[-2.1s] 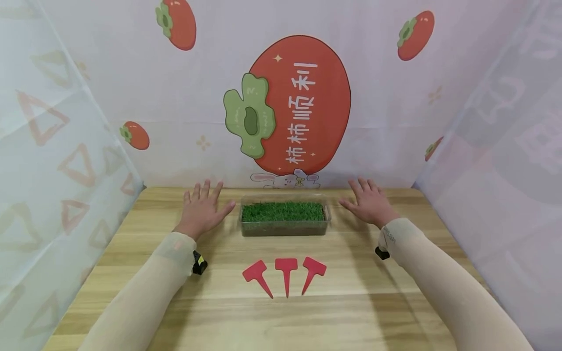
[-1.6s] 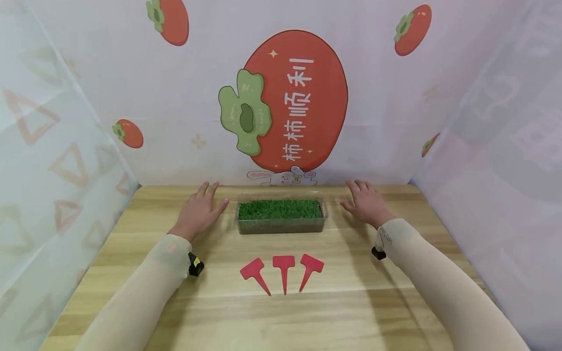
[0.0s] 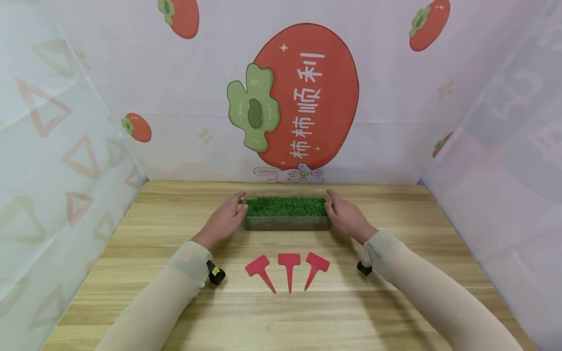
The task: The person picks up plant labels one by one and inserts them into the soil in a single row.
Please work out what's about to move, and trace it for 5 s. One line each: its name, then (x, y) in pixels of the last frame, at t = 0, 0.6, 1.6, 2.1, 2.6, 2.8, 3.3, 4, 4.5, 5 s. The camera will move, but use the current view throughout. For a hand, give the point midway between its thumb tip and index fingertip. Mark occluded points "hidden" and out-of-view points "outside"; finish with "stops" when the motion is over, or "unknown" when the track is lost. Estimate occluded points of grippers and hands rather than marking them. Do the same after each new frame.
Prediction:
right hand: (322, 197) (325, 195) (326, 200) (326, 202) (328, 204) (328, 205) (328, 205) (326, 207) (311, 252) (307, 264)

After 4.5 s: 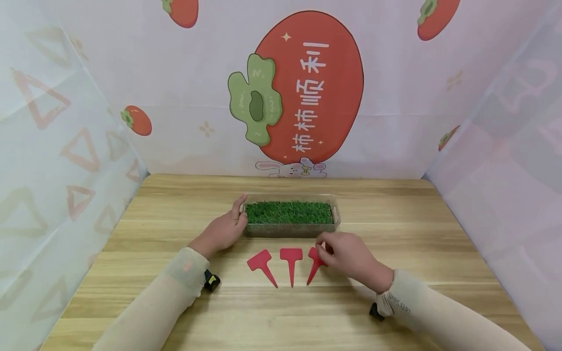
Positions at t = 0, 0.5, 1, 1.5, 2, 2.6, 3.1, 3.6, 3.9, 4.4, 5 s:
red T-shaped plant label: (316, 261) (316, 261) (316, 260) (317, 258) (317, 240) (315, 204) stops
right hand: (314, 248) (310, 260) (310, 263) (307, 251) (310, 235) (312, 200) (310, 203) (307, 204) (306, 205) (301, 209) (284, 265)

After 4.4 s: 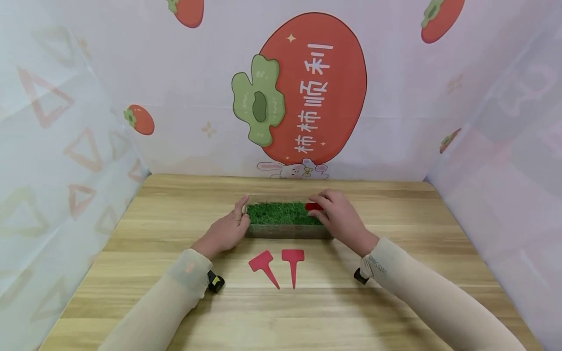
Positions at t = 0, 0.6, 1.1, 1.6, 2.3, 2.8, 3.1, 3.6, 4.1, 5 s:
red T-shaped plant label: (293, 261) (293, 261) (291, 260) (294, 262) (299, 255) (295, 224) (295, 203) (289, 205) stops
right hand: (304, 210) (286, 266) (282, 266) (286, 268) (293, 249) (292, 221) (293, 202) (284, 201) stops

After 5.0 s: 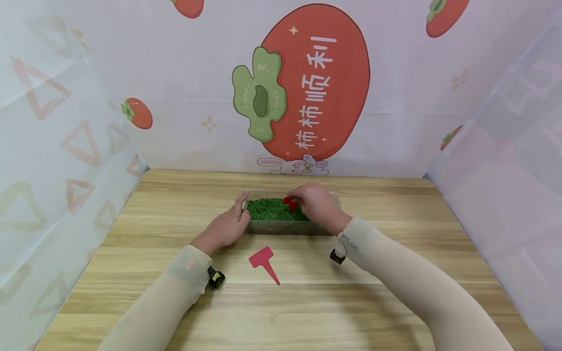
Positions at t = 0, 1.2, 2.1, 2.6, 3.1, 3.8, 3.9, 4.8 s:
red T-shaped plant label: (264, 261) (264, 261) (264, 261) (264, 261) (264, 264) (265, 264) (265, 265) (272, 246)
right hand: (286, 200) (285, 201) (273, 218) (263, 261) (260, 270) (258, 273) (258, 273) (263, 243)

